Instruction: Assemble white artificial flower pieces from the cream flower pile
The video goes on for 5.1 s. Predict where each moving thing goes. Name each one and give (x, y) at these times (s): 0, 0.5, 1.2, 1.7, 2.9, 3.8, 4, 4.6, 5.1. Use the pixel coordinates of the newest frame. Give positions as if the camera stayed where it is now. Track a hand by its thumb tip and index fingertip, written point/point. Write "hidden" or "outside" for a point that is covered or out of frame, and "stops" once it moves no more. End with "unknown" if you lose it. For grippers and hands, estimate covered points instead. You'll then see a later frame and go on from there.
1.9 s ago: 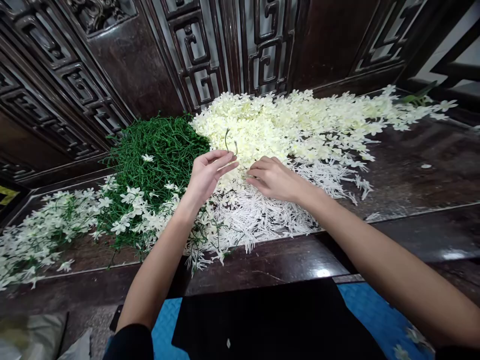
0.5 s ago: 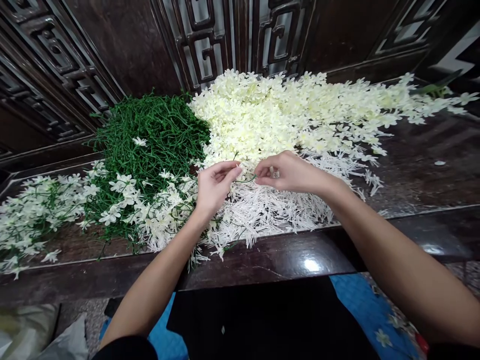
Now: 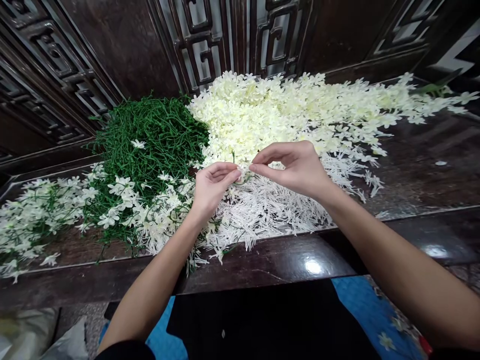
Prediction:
green plastic stem: (233, 160) (238, 159) (241, 162) (240, 161) (239, 163) (243, 174) stops
left hand: (243, 174)/(239, 169) (242, 174)/(243, 169) (245, 175)/(245, 170) (245, 175)/(246, 169) (239, 172)/(241, 166) (243, 177)/(244, 179) (242, 176)/(244, 180) (240, 178)/(243, 182) (238, 178)/(241, 183)
right hand: (249, 168)/(250, 168) (251, 168)/(246, 173) (251, 172)/(246, 181) (249, 174)/(244, 179) (250, 167)/(252, 169) (250, 174)/(247, 182) (251, 174)/(247, 182) (252, 174)/(245, 182) (251, 176)/(246, 186)

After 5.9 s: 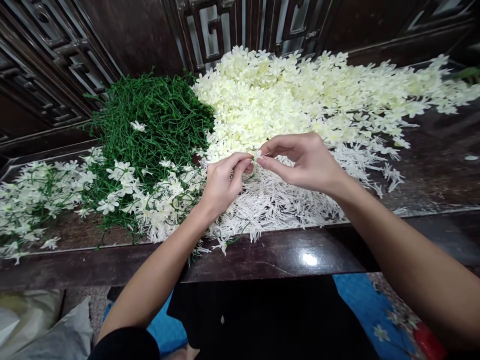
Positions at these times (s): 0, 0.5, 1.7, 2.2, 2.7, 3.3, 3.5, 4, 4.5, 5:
green plastic stem: (252, 158) (251, 159) (250, 158) (250, 155) (245, 163) (220, 147) (225, 157) (235, 163) stops
cream flower piece: (258, 156) (256, 158) (259, 158) (254, 157) (249, 150) hidden hidden hidden hidden hidden
left hand: (248, 161)/(255, 162) (249, 163)/(252, 169) (248, 162)/(254, 164) (247, 162)/(257, 160) (240, 155)/(244, 158) (232, 150)/(220, 136) (238, 154)/(240, 152) (245, 159)/(250, 151) (254, 164)/(246, 161) (246, 161)/(250, 157)
right hand: (256, 165)/(256, 167) (255, 165)/(256, 168) (258, 173)/(256, 150) (259, 163)/(255, 168) (263, 147)/(259, 153) (254, 170)/(252, 171) (250, 179)/(244, 180) (252, 170)/(250, 167) (256, 164)/(259, 154) (253, 167)/(255, 160)

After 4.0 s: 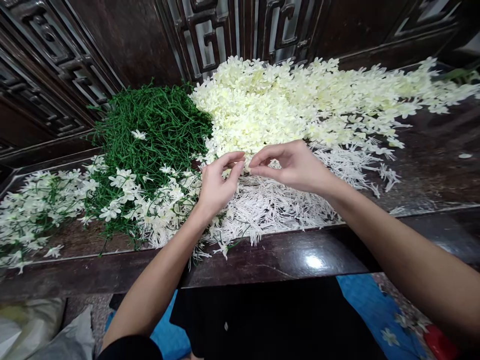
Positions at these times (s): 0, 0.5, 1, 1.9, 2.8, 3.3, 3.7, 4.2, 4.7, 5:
green plastic stem: (234, 167) (232, 168) (233, 168) (231, 166) (241, 175) (242, 173) (235, 171) stops
cream flower piece: (247, 163) (249, 159) (248, 162) (243, 159) (231, 161) (231, 161) (247, 162) stops
left hand: (244, 164)/(248, 155) (252, 168)/(244, 166) (244, 165)/(248, 161) (242, 164)/(243, 156) (241, 179)/(245, 170) (243, 176)/(246, 177) (242, 163)/(244, 160) (244, 165)/(248, 159) stops
right hand: (250, 174)/(248, 171) (254, 169)/(256, 158) (251, 171)/(252, 164) (252, 179)/(248, 181) (256, 164)/(252, 164) (254, 162)/(256, 165) (253, 166)/(255, 167) (253, 166)/(253, 168) (253, 163)/(252, 167) (252, 167)/(251, 171)

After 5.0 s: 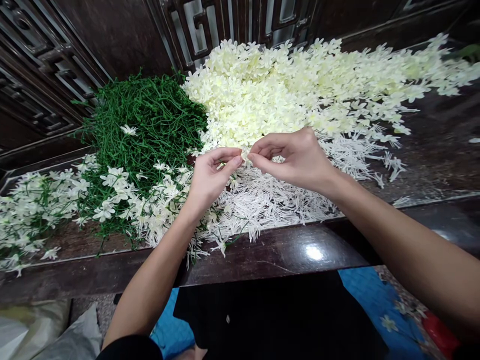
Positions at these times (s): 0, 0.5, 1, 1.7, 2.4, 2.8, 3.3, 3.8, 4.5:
green plastic stem: (233, 164) (230, 163) (235, 163) (236, 164) (234, 164) (216, 167) (211, 185) (222, 159) (244, 159)
cream flower piece: (245, 155) (243, 154) (245, 156) (247, 157) (248, 155) (250, 158) (239, 192) (247, 162) (251, 154)
left hand: (242, 160)/(244, 156) (238, 158)/(239, 156) (244, 161)/(245, 156) (247, 160)/(246, 155) (249, 162)/(246, 155) (214, 124)/(233, 152) (149, 116)/(207, 173) (244, 151)/(233, 149) (247, 165)/(253, 157)
right hand: (248, 161)/(247, 165) (248, 163)/(247, 160) (247, 163)/(244, 167) (251, 159)/(246, 167) (240, 165)/(247, 168) (241, 163)/(250, 165) (240, 204)/(241, 202) (240, 170)/(248, 171) (244, 162)/(253, 163)

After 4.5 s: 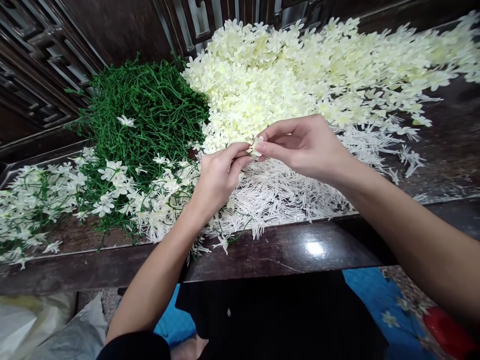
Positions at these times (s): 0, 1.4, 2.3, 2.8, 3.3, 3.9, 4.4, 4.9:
left hand: (251, 158)/(258, 150) (246, 154)/(251, 163) (245, 156)/(252, 164) (243, 157)/(250, 167) (243, 159)/(251, 168) (250, 155)/(252, 166) (248, 153)/(251, 156) (247, 154)/(252, 158)
right hand: (249, 155)/(259, 157) (254, 158)/(258, 160) (254, 158)/(254, 164) (255, 159)/(255, 164) (254, 161)/(255, 166) (257, 157)/(263, 160) (256, 151)/(255, 130) (252, 171)/(244, 148)

